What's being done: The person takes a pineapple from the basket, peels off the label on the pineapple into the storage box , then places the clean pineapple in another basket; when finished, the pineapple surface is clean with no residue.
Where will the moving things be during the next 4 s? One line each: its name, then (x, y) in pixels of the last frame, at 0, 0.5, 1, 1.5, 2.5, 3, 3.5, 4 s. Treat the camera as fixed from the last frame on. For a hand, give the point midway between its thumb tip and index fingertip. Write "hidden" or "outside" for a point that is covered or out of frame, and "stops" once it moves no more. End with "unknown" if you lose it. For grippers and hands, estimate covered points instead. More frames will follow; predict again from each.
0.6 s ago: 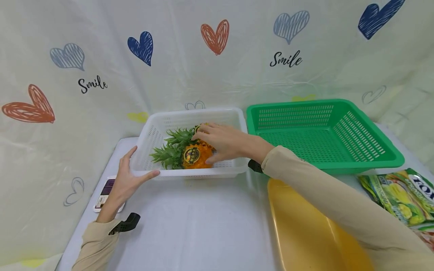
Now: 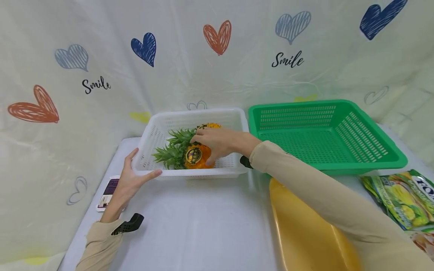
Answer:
small pineapple: (191, 157) (190, 157) (189, 157) (189, 158) (190, 150) (188, 140) (204, 183) (220, 216)
round black and gold sticker label: (194, 155) (194, 155) (193, 156) (193, 156) (194, 148) (197, 136) (217, 180) (233, 213)
right hand: (203, 154) (201, 157) (199, 158) (199, 159) (199, 154) (201, 143) (220, 183) (236, 216)

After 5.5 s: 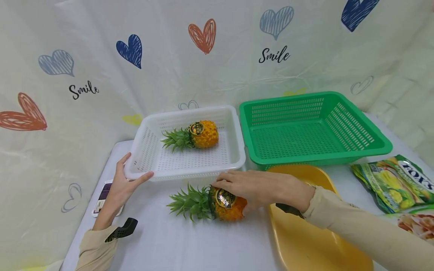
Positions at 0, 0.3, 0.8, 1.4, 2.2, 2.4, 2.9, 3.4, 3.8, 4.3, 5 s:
round black and gold sticker label: (225, 198) (226, 198) (226, 198) (226, 197) (229, 193) (228, 193) (227, 193) (226, 196) (227, 195) (227, 195) (277, 192)
left hand: (143, 163) (138, 163) (182, 182) (212, 203) stops
right hand: (232, 200) (234, 200) (234, 201) (236, 200) (234, 190) (232, 193) (230, 197) (229, 200) (229, 200) (231, 202) (282, 192)

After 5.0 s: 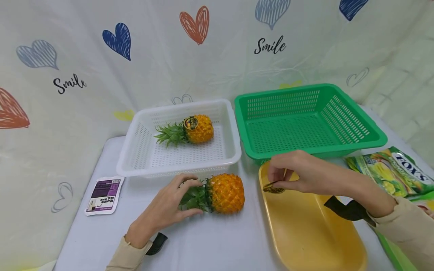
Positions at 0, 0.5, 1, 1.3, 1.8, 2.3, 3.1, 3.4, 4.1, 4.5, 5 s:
round black and gold sticker label: (273, 188) (283, 193) (284, 200) (280, 204) stops
right hand: (279, 189) (289, 192) (287, 199) (287, 202) (286, 202) (282, 200) (260, 188) (242, 190) (230, 198) stops

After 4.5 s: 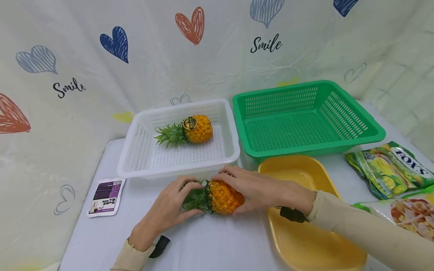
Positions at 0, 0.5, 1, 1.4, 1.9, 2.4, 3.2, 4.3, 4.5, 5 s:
small pineapple: (215, 196) (215, 197) (215, 199) (222, 200) (271, 171) (310, 123) (321, 118) (317, 127) stops
left hand: (209, 202) (209, 202) (210, 202) (212, 202) (193, 176) (247, 174) (266, 146) unknown
right hand: (227, 197) (227, 198) (230, 198) (236, 198) (287, 167) (330, 123) (338, 117) (332, 127) stops

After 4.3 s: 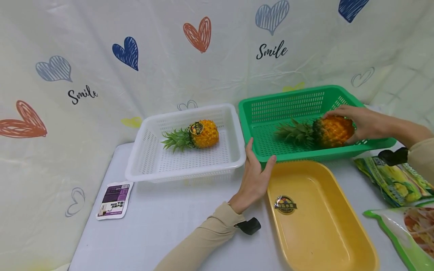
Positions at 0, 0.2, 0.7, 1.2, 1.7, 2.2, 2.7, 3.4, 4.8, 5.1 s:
right hand: (340, 132) (340, 133) (341, 134) (342, 134) (342, 134) (339, 128) (300, 126) (247, 131) (204, 126) (203, 130)

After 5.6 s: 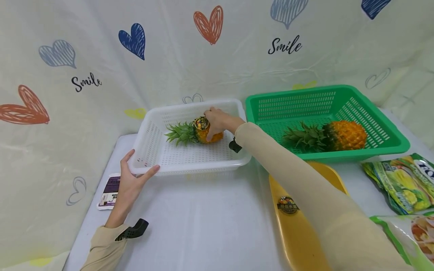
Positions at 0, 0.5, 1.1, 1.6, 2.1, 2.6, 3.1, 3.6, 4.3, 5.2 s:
small pineapple: (199, 131) (199, 132) (192, 122) (188, 130) (214, 165) (229, 201) (226, 209) (226, 203) (226, 200) (225, 199)
left hand: (149, 158) (149, 158) (149, 159) (148, 159) (148, 161) (150, 159) (150, 159) (150, 159) (148, 159) (210, 193)
right hand: (210, 127) (210, 130) (203, 121) (207, 129) (237, 165) (249, 201) (245, 207) (244, 204) (244, 200) (241, 198)

